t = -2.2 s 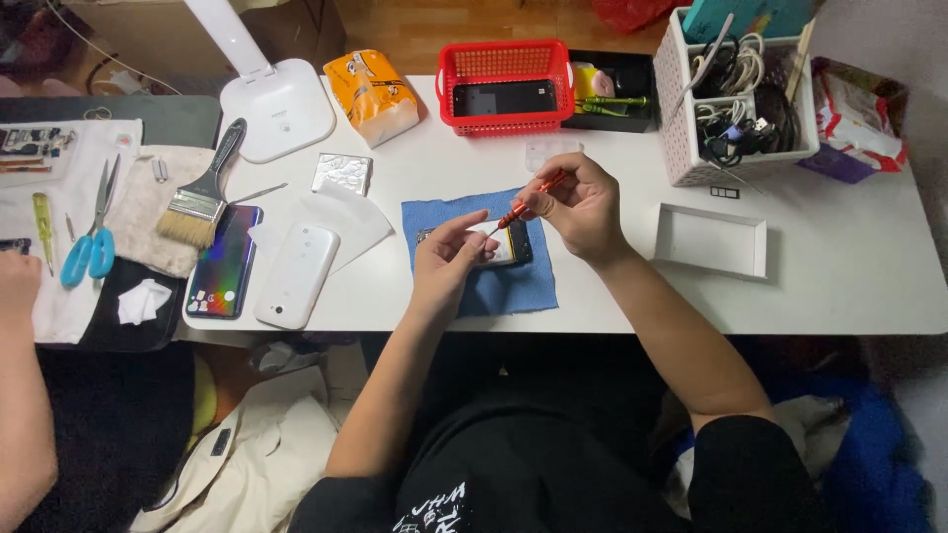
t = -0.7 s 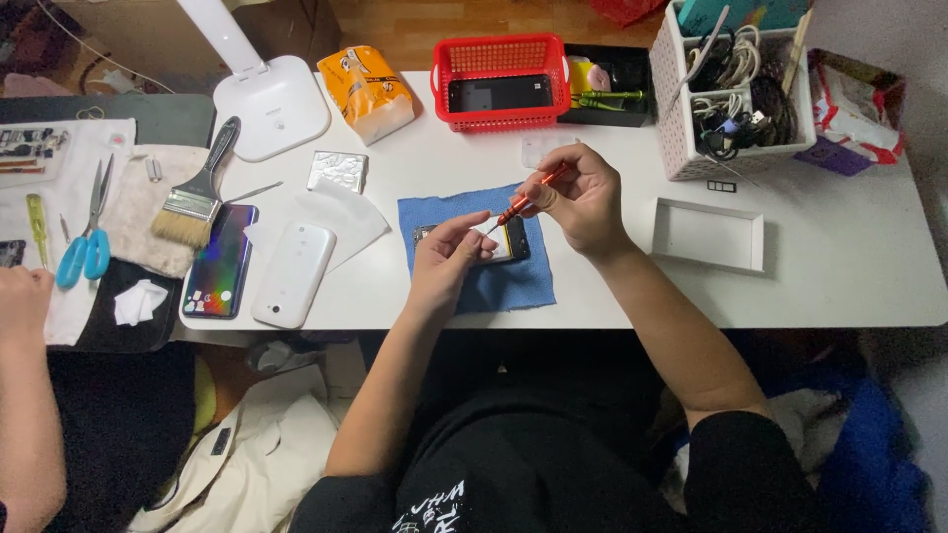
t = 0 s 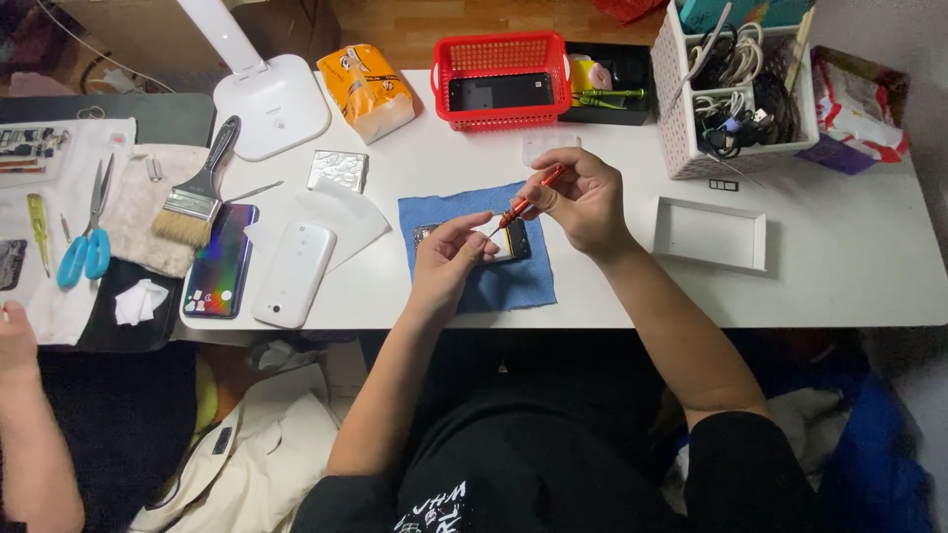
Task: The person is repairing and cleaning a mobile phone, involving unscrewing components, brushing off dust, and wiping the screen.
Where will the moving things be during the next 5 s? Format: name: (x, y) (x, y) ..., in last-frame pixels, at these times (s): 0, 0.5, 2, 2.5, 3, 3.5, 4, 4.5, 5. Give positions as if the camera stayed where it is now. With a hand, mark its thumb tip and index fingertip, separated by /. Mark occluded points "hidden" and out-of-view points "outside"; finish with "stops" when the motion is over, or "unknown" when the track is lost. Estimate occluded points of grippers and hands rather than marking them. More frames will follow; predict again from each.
left hand: (483, 237)/(487, 211) (496, 245)/(499, 215) (510, 268)/(514, 247) (513, 266)/(511, 249) (515, 266)/(508, 243) (517, 269)/(505, 241) (511, 265)/(484, 242) (510, 262)/(473, 245) (507, 258)/(473, 240)
right hand: (524, 189)/(532, 166) (523, 183)/(525, 150) (515, 201)/(508, 168) (516, 201)/(509, 164) (521, 190)/(518, 155) (531, 184)/(529, 148) (534, 189)/(533, 151) (534, 196)/(533, 159) (531, 200)/(529, 162)

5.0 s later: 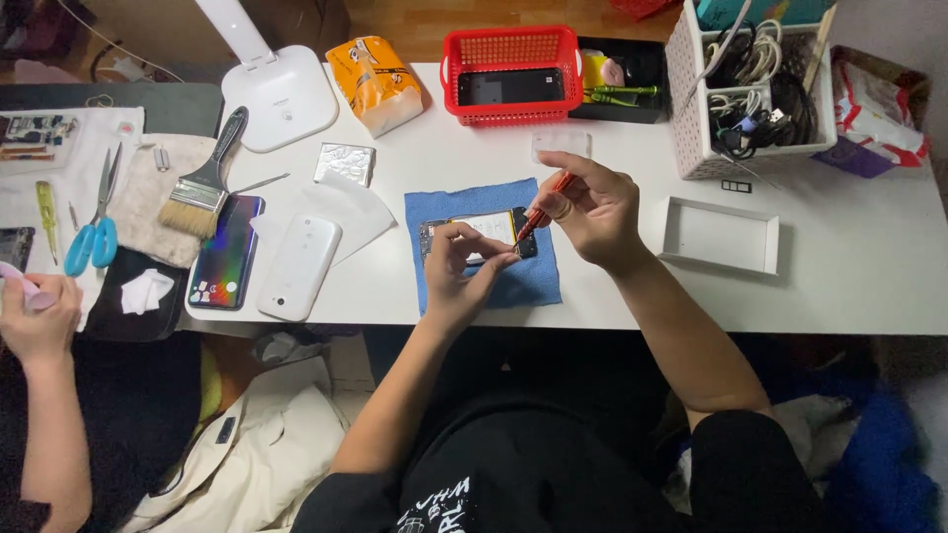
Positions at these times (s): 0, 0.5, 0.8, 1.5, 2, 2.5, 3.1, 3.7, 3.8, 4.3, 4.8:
red precision screwdriver: (544, 207) (544, 208) (542, 209) (539, 213) (527, 226) (533, 222) (538, 217) (539, 210) (539, 211) (537, 209) (530, 209)
left hand: (514, 255)/(479, 236) (516, 253)/(479, 232) (517, 257)/(482, 232) (522, 259)/(489, 231) (517, 264)/(499, 243) (518, 261)/(499, 240) (515, 259)/(502, 229) (517, 258)/(495, 230) (517, 258)/(493, 229) (512, 251)/(482, 225) (500, 242)/(459, 218)
right hand: (539, 197)/(538, 159) (538, 197)/(539, 159) (538, 198)/(537, 161) (532, 202)/(528, 167) (510, 222)/(496, 193) (520, 214)/(509, 183) (526, 207)/(518, 172) (533, 199)/(528, 168) (532, 199)/(531, 168) (534, 192)/(535, 166) (531, 196)/(541, 185)

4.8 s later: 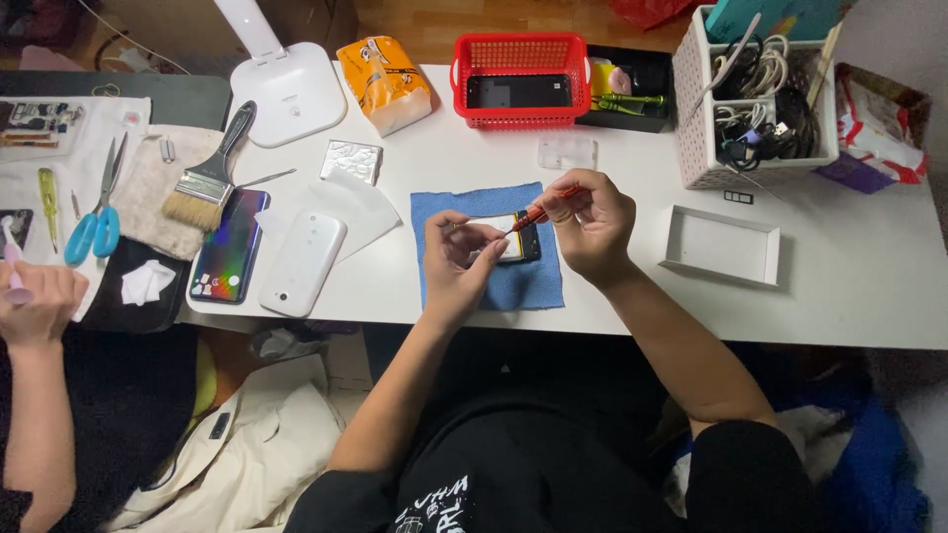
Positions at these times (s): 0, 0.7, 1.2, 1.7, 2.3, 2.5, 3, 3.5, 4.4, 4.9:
red precision screwdriver: (539, 212) (542, 205) (553, 195) (549, 206) (551, 208) (552, 210) (552, 214) (548, 215) (547, 218) (543, 221)
left hand: (506, 244)/(467, 218) (498, 242)/(456, 223) (502, 242)/(456, 230) (516, 251)/(475, 237) (518, 257)/(477, 248) (519, 261)/(483, 258) (522, 265)/(492, 274) (522, 263)/(492, 273) (519, 259)/(495, 268) (518, 255)/(492, 258)
right hand: (541, 199)/(551, 188) (551, 184)/(562, 180) (567, 170)/(573, 164) (562, 179)/(565, 169) (554, 187)/(555, 159) (549, 192)/(552, 160) (550, 195)/(548, 165) (546, 197)/(546, 168) (547, 200)/(545, 173) (545, 201)/(545, 176)

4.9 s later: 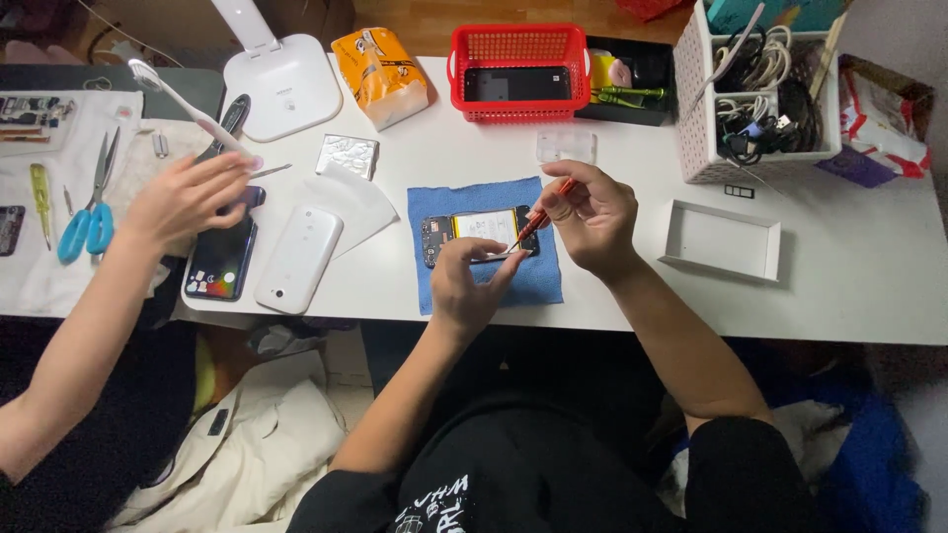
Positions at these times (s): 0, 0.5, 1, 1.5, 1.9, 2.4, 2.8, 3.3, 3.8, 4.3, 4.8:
red precision screwdriver: (542, 216) (548, 205) (542, 202) (540, 202) (540, 201) (533, 198) (533, 200) (531, 201) (530, 198) stops
left hand: (517, 251)/(491, 254) (517, 269)/(497, 249) (522, 285)/(506, 254) stops
right hand: (545, 196)/(544, 171) (546, 185)/(547, 161) (532, 190)/(526, 170) (529, 191)/(525, 170) (527, 191)/(522, 170) (529, 194)/(512, 160) (528, 192)/(516, 160) (515, 200)/(513, 162) (511, 200)/(508, 160) (504, 204)/(505, 160) (512, 200)/(507, 149)

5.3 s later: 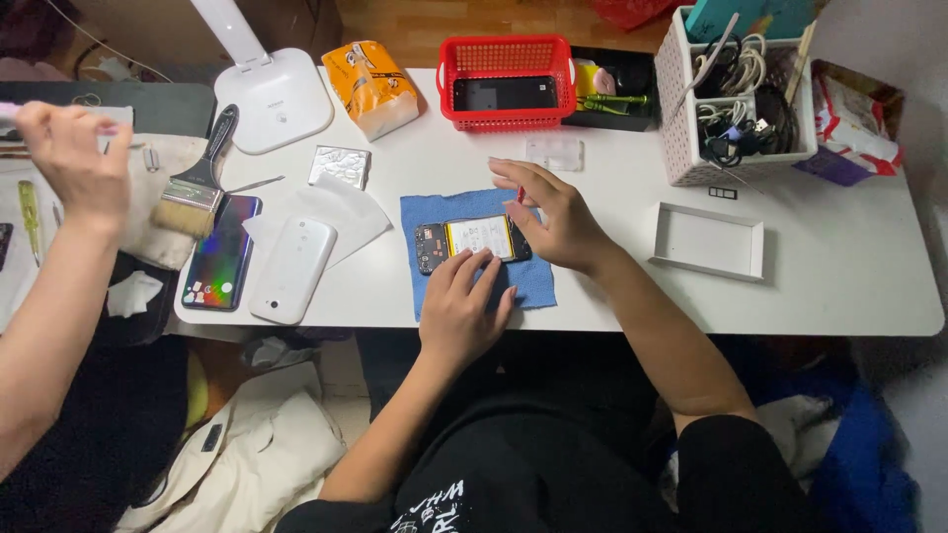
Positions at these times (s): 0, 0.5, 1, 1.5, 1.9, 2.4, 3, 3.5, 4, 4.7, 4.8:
red precision screwdriver: (520, 198) (519, 200) (519, 200) (523, 200) (726, 240) (678, 226) stops
small SIM card tray: (723, 192) (723, 192) (723, 192) (723, 192) (723, 192) (723, 192) (723, 192) (733, 204) (726, 288) (568, 248) (568, 246)
shallow white box tray: (708, 243) (708, 243) (708, 243) (708, 243) (705, 238) (684, 224) stops
left hand: (511, 288)/(496, 260) (512, 288)/(498, 261) (511, 288)/(498, 260) (508, 287)/(496, 260) (512, 286)/(493, 257) (510, 287)/(496, 259) (511, 287)/(498, 260) (517, 291)/(502, 262) (379, 280)/(353, 258) (459, 277)/(433, 241) (456, 278)/(428, 241)
right hand: (505, 203)/(490, 167) (509, 205)/(491, 161) (510, 207)/(496, 176) (510, 199)/(506, 176) (716, 227)/(735, 239) (595, 185)/(586, 170) (572, 182)/(557, 162) (774, 237)/(742, 206) (735, 301)/(736, 292) (561, 257)/(578, 253) (560, 192)/(572, 201)

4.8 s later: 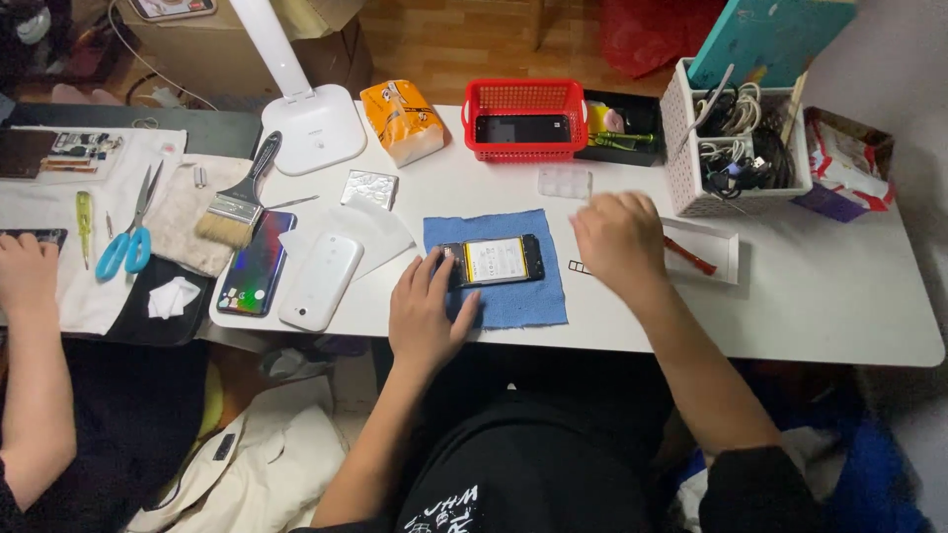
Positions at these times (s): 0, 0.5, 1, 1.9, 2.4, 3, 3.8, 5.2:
opened black smartphone: (490, 262) (490, 262) (490, 262) (490, 262) (490, 263) (473, 248) (482, 227) (499, 174)
black phone back cover: (523, 129) (516, 125) (486, 211) (488, 258) (489, 260) (472, 245) (482, 224) (500, 177)
left hand: (477, 294)/(451, 259) (475, 295)/(448, 259) (468, 295)/(421, 233) (454, 286)/(444, 250) (454, 288)/(455, 271) (442, 260)/(448, 245) (447, 229)/(457, 223) (469, 166)/(466, 162)
right hand: (574, 219)/(585, 228) (520, 149)/(513, 107) (485, 218)/(488, 194) (478, 265)/(469, 262) (494, 281)/(485, 256) (497, 253)/(474, 237) (502, 225)/(497, 218) (529, 199)/(530, 165)

